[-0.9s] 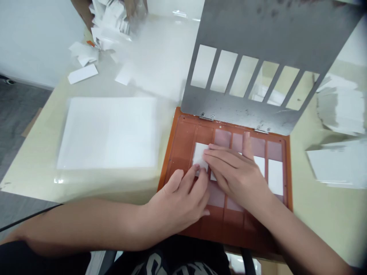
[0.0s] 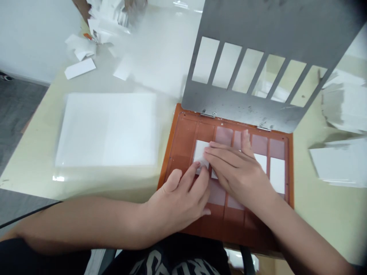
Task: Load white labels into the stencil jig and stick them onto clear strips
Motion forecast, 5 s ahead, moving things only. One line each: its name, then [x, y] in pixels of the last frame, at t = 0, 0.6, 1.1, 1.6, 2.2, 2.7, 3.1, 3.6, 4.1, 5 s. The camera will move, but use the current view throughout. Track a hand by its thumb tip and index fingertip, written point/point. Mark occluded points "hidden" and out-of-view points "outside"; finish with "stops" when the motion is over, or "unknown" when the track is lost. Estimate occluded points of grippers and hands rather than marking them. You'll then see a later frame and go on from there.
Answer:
white label with clear strip: [201, 154] [201, 154] [201, 154] [201, 154] [201, 154] [201, 154] [200, 154] [200, 154] [200, 154] [208, 158]
left hand: [207, 202]/[204, 179] [207, 202]/[203, 179] [207, 203]/[203, 179] [207, 202]/[203, 179] [207, 203]/[203, 180] [206, 203]/[204, 179] [205, 203]/[203, 180] [205, 203]/[204, 180] [205, 203]/[204, 180] [209, 178]/[200, 170]
right hand: [217, 160]/[203, 160] [220, 159]/[204, 159] [218, 160]/[204, 159] [218, 160]/[205, 158] [217, 163]/[205, 159] [217, 163]/[203, 161] [217, 164]/[201, 161] [217, 163]/[200, 160] [217, 165]/[199, 162] [239, 153]/[210, 155]

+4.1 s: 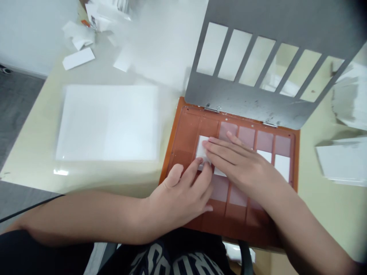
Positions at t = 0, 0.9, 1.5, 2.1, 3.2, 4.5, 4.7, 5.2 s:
white label with clear strip: [203, 150] [202, 145] [209, 151] outside [343, 164] stops
white label with clear strip: [220, 168] [220, 168] [220, 168] [220, 168] [220, 168] [220, 168] [227, 161] [226, 162]
left hand: [207, 198]/[206, 176] [211, 175]/[202, 166] [226, 163]/[225, 147] [238, 144]/[238, 135] [221, 180]/[227, 142] [219, 170]/[229, 143] [220, 169]/[230, 139] [219, 167]/[220, 150]
right hand: [220, 161]/[201, 157] [244, 149]/[213, 151] [240, 153]/[234, 134] outside [227, 172]/[227, 153] [226, 172]/[232, 148] [227, 171]/[234, 147] [222, 186]/[229, 147]

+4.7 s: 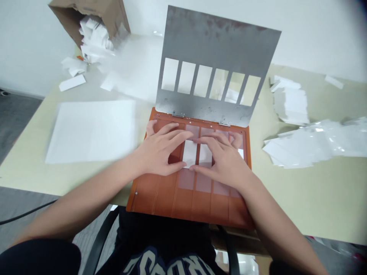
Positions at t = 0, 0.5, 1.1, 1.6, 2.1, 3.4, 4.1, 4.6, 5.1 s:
left hand: [185, 163]/[191, 138] [185, 161]/[187, 148] [189, 169]/[188, 148] [190, 169]/[188, 149] [187, 163]/[189, 148] [200, 197]/[193, 171] [199, 197]/[193, 171] [200, 195]/[194, 170] [199, 193]/[192, 172]
right hand: [190, 164]/[195, 144] [188, 177]/[191, 144] [194, 158]/[196, 157] [193, 152]/[195, 154] [194, 151]/[194, 153] [195, 149]/[194, 148] [197, 144]/[192, 134] [206, 138]/[200, 135] [199, 143]/[195, 143]

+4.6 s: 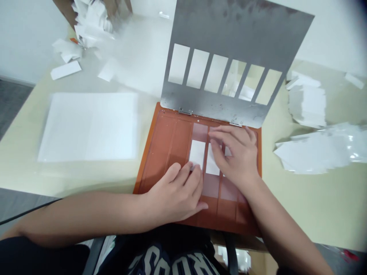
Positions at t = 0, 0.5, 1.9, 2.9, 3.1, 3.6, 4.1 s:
right hand: [216, 139]/[209, 136] [207, 144]/[203, 144] [208, 144]/[203, 144] [207, 144]/[205, 130] [206, 145]/[201, 140] [206, 157]/[197, 157] [205, 157]/[198, 157]

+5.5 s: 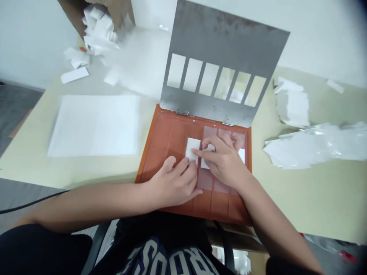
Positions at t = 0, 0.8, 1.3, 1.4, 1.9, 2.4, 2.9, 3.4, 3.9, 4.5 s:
white label with clear strip: [193, 150] [245, 143] [274, 149] [270, 148] [269, 149] [283, 146] [284, 151] stops
left hand: [201, 186]/[194, 170] [194, 158]/[195, 135] [205, 148]/[211, 126] [200, 146]/[205, 128] [197, 147]/[206, 135] [197, 150]/[202, 146] [204, 171]/[196, 164] [202, 191]/[192, 183] [202, 190]/[190, 184] [206, 181]/[200, 175]
right hand: [210, 151]/[193, 156] [254, 134]/[238, 126] [276, 153]/[282, 147] [273, 155]/[279, 149] [265, 153]/[278, 146] [283, 154]/[289, 147] [212, 164]/[212, 148] [208, 164]/[210, 150] stops

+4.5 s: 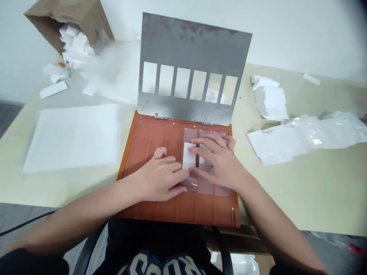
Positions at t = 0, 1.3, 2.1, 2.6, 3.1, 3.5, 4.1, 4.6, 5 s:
left hand: [186, 184]/[181, 179] [188, 185]/[179, 181] [185, 164]/[181, 167] [181, 158]/[183, 154] [183, 174]/[185, 168] [184, 173]/[183, 168] [190, 188]/[193, 174] [191, 190]/[192, 173] [192, 193]/[192, 172]
right hand: [191, 165]/[189, 152] [191, 166]/[190, 152] [190, 176]/[190, 153] [191, 168]/[190, 152] [192, 165]/[190, 153] [193, 155]/[191, 153] [193, 154]/[190, 151] [193, 154]/[190, 151] [198, 146]/[191, 135]

